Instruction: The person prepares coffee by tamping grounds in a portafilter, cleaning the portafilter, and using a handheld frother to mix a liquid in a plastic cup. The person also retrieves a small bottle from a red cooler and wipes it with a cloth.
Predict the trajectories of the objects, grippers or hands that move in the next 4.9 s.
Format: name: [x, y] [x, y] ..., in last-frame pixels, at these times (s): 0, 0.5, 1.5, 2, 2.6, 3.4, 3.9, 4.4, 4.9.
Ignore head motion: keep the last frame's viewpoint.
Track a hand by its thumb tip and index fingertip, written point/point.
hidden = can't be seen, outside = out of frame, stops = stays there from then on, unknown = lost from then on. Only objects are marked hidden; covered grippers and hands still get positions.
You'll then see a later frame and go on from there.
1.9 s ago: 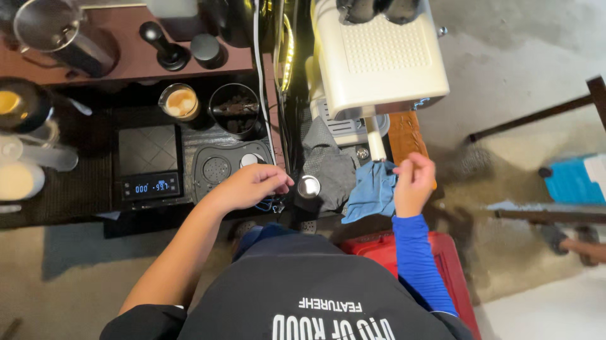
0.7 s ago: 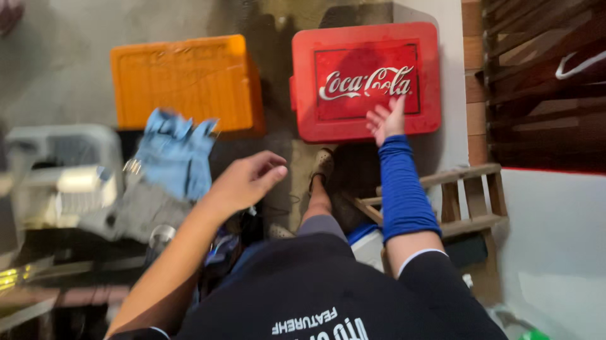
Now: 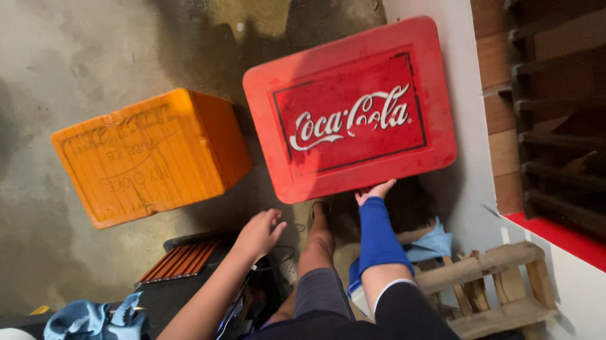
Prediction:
red Coca-Cola cooler lid: [350, 111] [367, 19] outside outside [292, 4] [289, 25] outside [348, 42] [240, 81]
clear bottle with peach cap: hidden hidden hidden hidden [342, 36] [345, 73] [346, 88] [338, 65] [301, 54]
left hand: [284, 227]/[277, 215] [263, 115]/[221, 57] [232, 49]/outside [232, 56]/outside [232, 46]/outside [226, 68]/[171, 17] [258, 16]/outside [240, 75]/[183, 3] [215, 142]/[176, 115]
right hand: [396, 177]/[374, 173] [349, 128]/[335, 130] [326, 121]/[331, 121] [322, 129]/[335, 103] [316, 127]/[324, 111] [372, 70]/[389, 67] [366, 106]/[368, 102] [332, 84]/[346, 69] [279, 116]/[294, 100]

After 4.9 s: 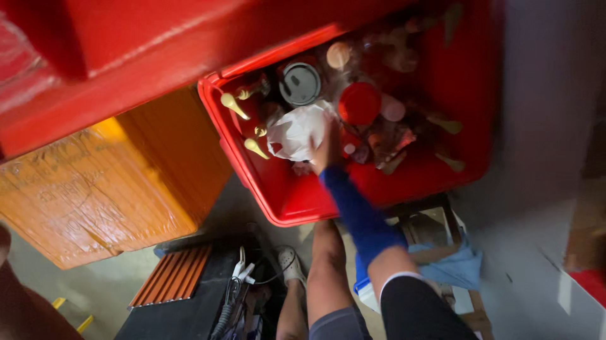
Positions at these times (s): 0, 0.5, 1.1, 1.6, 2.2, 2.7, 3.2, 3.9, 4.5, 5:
red Coca-Cola cooler lid: [128, 49] [123, 25] outside [476, 81] [506, 177] stops
squeeze bottle of dark syrup: hidden hidden hidden [342, 271] outside outside outside outside outside outside
blue cloth: hidden hidden hidden outside outside outside [243, 233] [296, 234] outside hidden
left hand: [162, 168]/[118, 128] outside [214, 58]/outside [385, 185]/[338, 109] outside outside outside outside outside outside
right hand: [314, 134]/[331, 116] [349, 158]/[356, 140] [380, 181]/[385, 162] [347, 288]/[361, 250] outside outside [250, 224]/[234, 152] [323, 173]/[318, 176] outside outside

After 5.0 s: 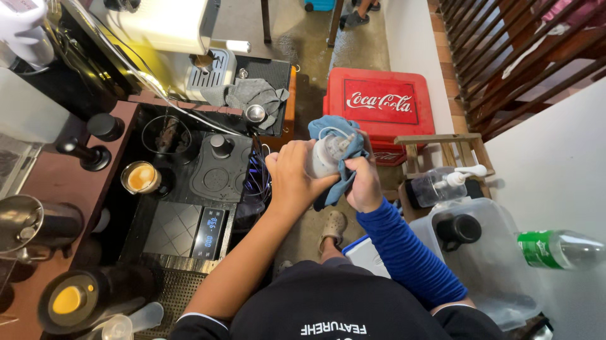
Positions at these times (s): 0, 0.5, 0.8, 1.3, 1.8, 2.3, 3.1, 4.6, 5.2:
squeeze bottle of dark syrup: [327, 159] [322, 158] [315, 157] [313, 165] [333, 159] [318, 111] [328, 97] [162, 282] [183, 286]
blue cloth: [341, 146] [346, 163] [348, 170] [326, 163] [361, 160] [355, 127] [353, 105] [289, 80] [289, 80]
left hand: [337, 177]/[314, 144] [335, 181]/[310, 152] [325, 178]/[301, 154] [326, 174]/[303, 160] [352, 176]/[325, 155] [331, 106]/[321, 77] [352, 79]/[326, 55] [167, 266]/[127, 285] outside
right hand: [350, 162]/[346, 131] [346, 159]/[349, 142] [332, 171]/[342, 159] [322, 174]/[325, 154] [360, 152]/[360, 138] [350, 125]/[346, 108] [350, 84]/[336, 78] [259, 88]/[254, 55] [147, 235]/[112, 257]

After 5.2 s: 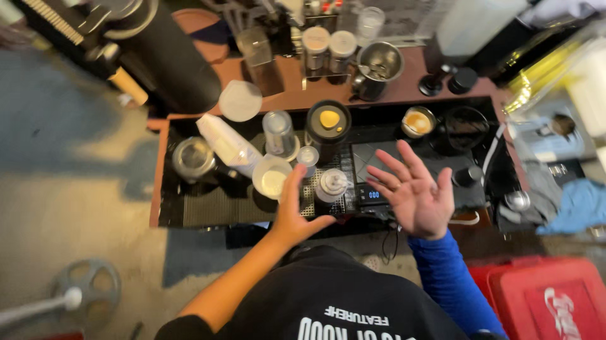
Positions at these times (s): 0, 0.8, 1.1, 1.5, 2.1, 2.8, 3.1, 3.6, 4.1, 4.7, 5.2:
left hand: [333, 217]/[300, 166] [602, 296]/outside outside outside outside outside outside outside/[304, 331] [368, 332]/[362, 332] outside outside/[362, 333]
right hand: [451, 168]/[402, 144] [597, 308]/[546, 241] outside outside outside outside outside outside outside outside outside

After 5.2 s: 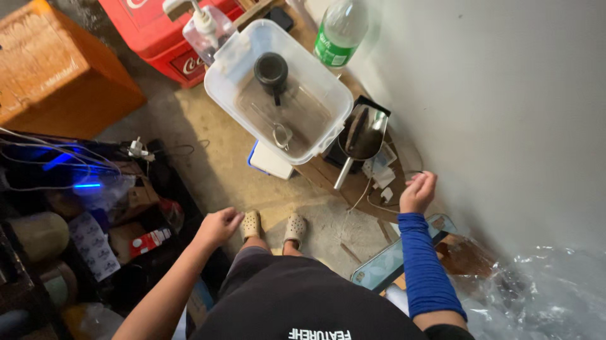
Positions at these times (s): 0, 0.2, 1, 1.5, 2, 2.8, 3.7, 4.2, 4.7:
thin black cable: [414, 173] [315, 173] [416, 144] [466, 202] hidden hidden hidden hidden hidden
left hand: [245, 219]/[238, 222] [286, 197]/[283, 207] [391, 177]/[390, 163] [322, 169]/[340, 164] [205, 252]/[222, 210] [78, 300]/[85, 278] [37, 336]/[43, 320] outside outside
right hand: [418, 174]/[417, 173] [424, 172]/[433, 163] [446, 148]/[421, 151] [404, 174]/[390, 166] [231, 319]/[188, 295] outside outside outside outside

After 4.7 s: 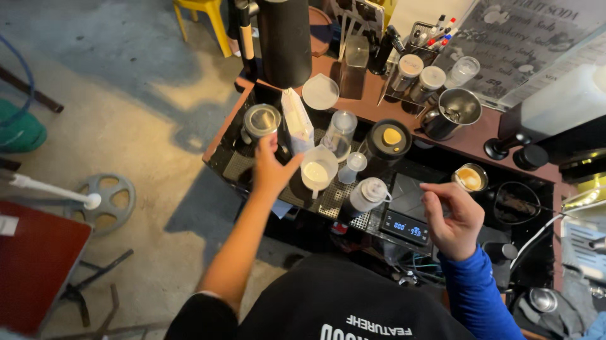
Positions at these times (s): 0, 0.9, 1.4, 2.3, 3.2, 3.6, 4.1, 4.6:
white milk carton: [297, 121] [337, 86] outside outside outside outside outside outside
left hand: [302, 155]/[274, 137] [360, 117]/[320, 68] outside outside outside outside outside outside
right hand: [430, 194]/[426, 188] [461, 218]/[456, 212] outside outside outside outside outside outside

